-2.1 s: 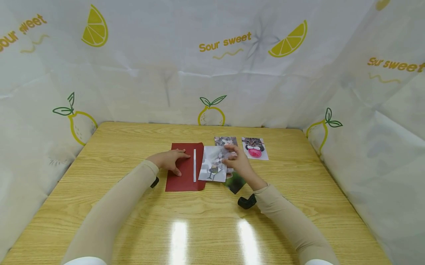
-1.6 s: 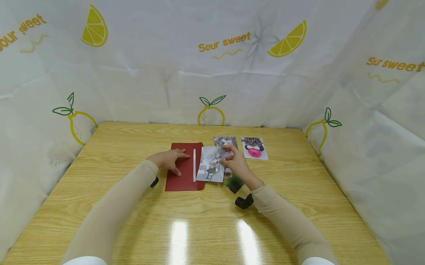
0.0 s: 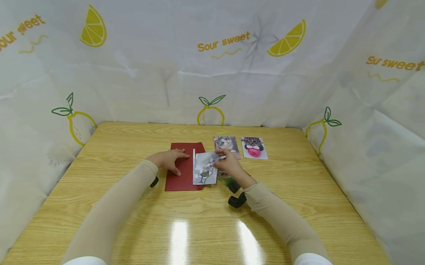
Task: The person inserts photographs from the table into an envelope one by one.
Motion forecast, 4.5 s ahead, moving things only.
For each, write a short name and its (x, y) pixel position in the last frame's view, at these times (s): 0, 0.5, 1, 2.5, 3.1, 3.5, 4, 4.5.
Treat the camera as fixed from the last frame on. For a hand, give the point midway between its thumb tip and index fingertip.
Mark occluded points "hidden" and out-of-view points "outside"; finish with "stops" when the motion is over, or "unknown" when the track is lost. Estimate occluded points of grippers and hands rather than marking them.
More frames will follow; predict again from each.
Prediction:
right hand: (218, 158) (217, 158) (219, 161) (216, 159) (214, 159) (213, 158) (209, 158) (208, 160)

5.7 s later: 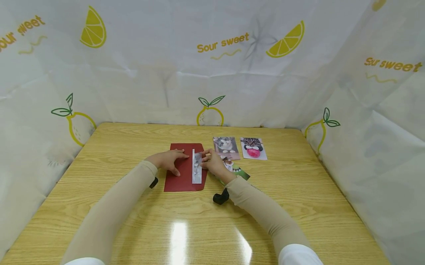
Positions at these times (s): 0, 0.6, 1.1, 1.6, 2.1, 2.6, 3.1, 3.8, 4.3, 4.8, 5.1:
green tiger photograph: (232, 170) (232, 170) (232, 170) (232, 170) (232, 170) (232, 170) (232, 170) (230, 176) (231, 175) (236, 171) (235, 161)
right hand: (205, 159) (201, 161) (200, 161) (200, 162) (200, 162) (213, 149) (237, 156) (236, 167) (239, 167) (242, 160) (245, 151)

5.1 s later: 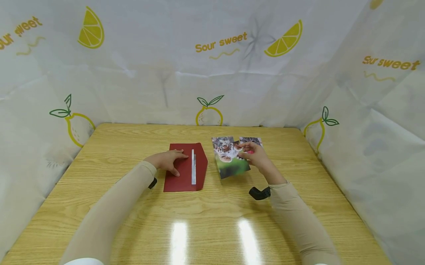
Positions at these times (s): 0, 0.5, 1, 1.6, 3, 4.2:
green tiger photograph: (231, 160) (220, 154) (212, 160) (207, 163) (204, 168) (201, 168)
right hand: (244, 151) (235, 150) (226, 155) (221, 158) (215, 163) (210, 160)

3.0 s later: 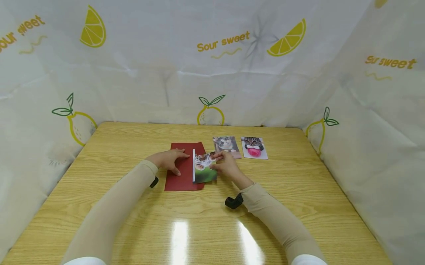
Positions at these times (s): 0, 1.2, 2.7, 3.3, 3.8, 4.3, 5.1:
green tiger photograph: (205, 168) (202, 168) (199, 168) stops
right hand: (216, 163) (212, 160) (206, 161) (205, 160) (204, 161) stops

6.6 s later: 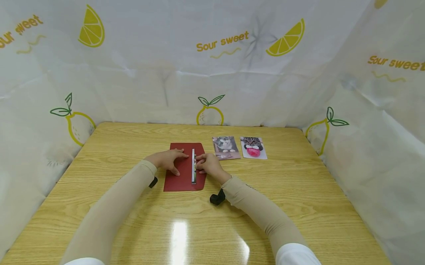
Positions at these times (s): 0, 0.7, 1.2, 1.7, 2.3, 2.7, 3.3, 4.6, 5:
tabby cat photograph with pink bubble: (253, 148) (253, 148) (253, 148) (253, 148) (253, 148) (253, 147) (254, 147) (245, 139) (228, 142)
right hand: (200, 163) (209, 156) (248, 141) (270, 143) (269, 150) (268, 151) (269, 152) (261, 140) (245, 144)

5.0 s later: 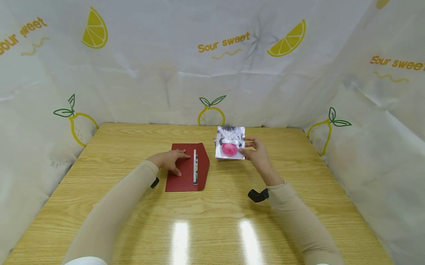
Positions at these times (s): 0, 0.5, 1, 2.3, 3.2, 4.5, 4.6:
tabby cat photograph with pink bubble: (230, 143) (216, 154) (211, 161) (208, 167) (207, 168) (203, 167) (203, 167)
right hand: (247, 145) (232, 155) (225, 162) (223, 168) (220, 167) (214, 167) (214, 166)

